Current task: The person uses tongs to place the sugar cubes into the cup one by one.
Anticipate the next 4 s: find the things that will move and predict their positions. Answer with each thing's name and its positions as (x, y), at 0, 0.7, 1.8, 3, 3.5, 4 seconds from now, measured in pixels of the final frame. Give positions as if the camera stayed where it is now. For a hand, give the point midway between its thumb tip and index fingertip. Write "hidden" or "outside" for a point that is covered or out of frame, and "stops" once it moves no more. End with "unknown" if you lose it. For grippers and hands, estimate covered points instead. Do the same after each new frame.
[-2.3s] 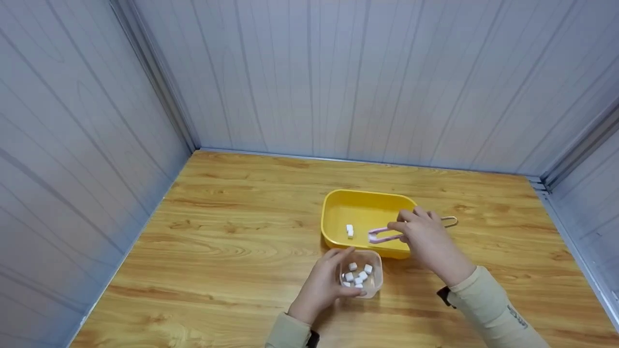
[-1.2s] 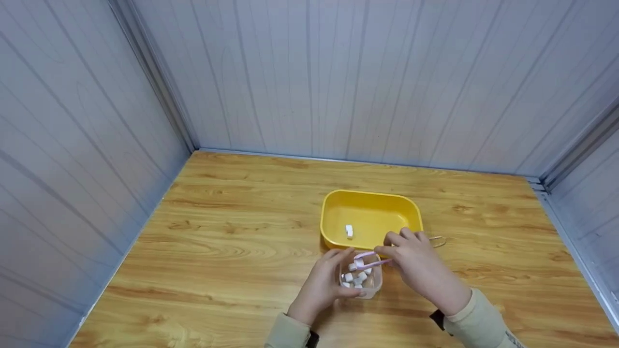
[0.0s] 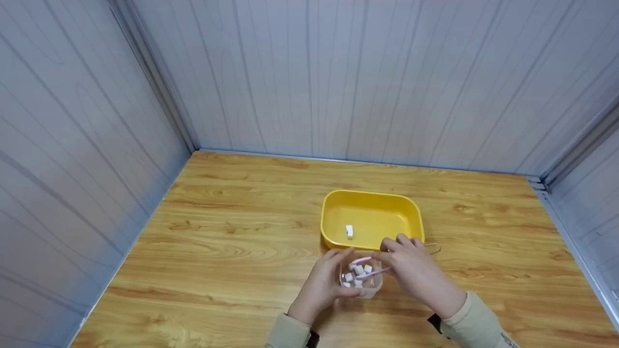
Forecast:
pink-tipped tongs: (378, 264) (378, 256) (379, 225) (372, 223) stops
right hand: (375, 265) (374, 258) (374, 227) (367, 225) (366, 229) (365, 230)

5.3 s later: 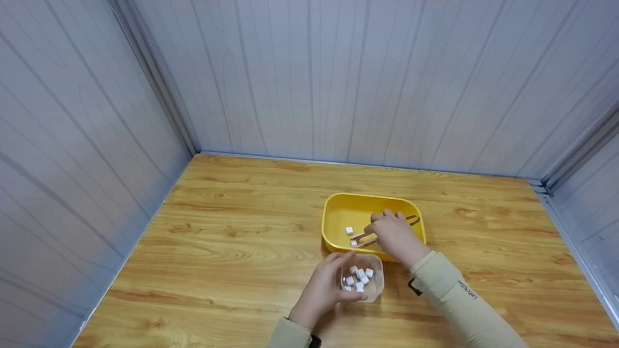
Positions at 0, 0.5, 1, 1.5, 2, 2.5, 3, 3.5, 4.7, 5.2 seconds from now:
pink-tipped tongs: (373, 235) (374, 235) (381, 231) (390, 226) (397, 229) (398, 248) (391, 263) (384, 268) (387, 244) (383, 229)
white sugar cube: (354, 243) (355, 243) (362, 238) (368, 231) (373, 235) (373, 253) (367, 270) hidden hidden hidden
right hand: (366, 239) (369, 239) (376, 234) (384, 227) (393, 231) (395, 248) (386, 266) (379, 270) (384, 243) (379, 229)

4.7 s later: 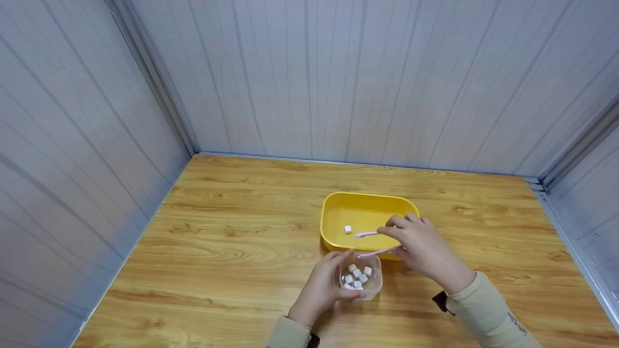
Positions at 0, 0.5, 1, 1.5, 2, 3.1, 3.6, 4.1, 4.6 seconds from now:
pink-tipped tongs: (385, 242) (381, 227) (377, 218) (376, 217) (371, 218) (365, 222) (366, 222) (370, 221) (376, 221)
right hand: (382, 241) (377, 227) (371, 219) (369, 219) (365, 219) (361, 222) (361, 223) (367, 221) (372, 221)

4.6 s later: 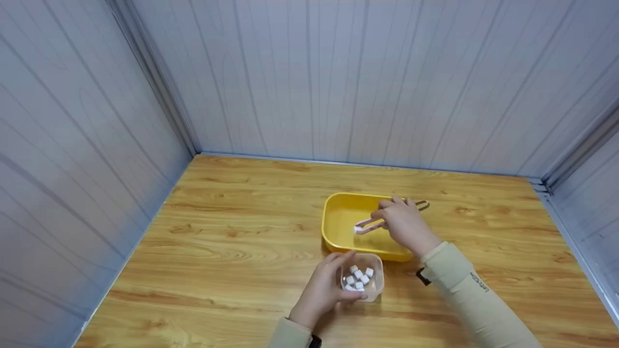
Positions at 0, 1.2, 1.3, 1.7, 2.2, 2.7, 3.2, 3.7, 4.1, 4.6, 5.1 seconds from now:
pink-tipped tongs: (378, 222) (385, 249) (384, 253) (385, 260) (386, 261) (392, 260) (413, 266) (428, 277) (423, 285) stops
white sugar cube: (358, 229) (360, 256) (359, 260) (361, 266) (360, 274) stops
right hand: (375, 222) (383, 248) (382, 252) (383, 259) (382, 261) (391, 260) (413, 265) (426, 276) (419, 283) stops

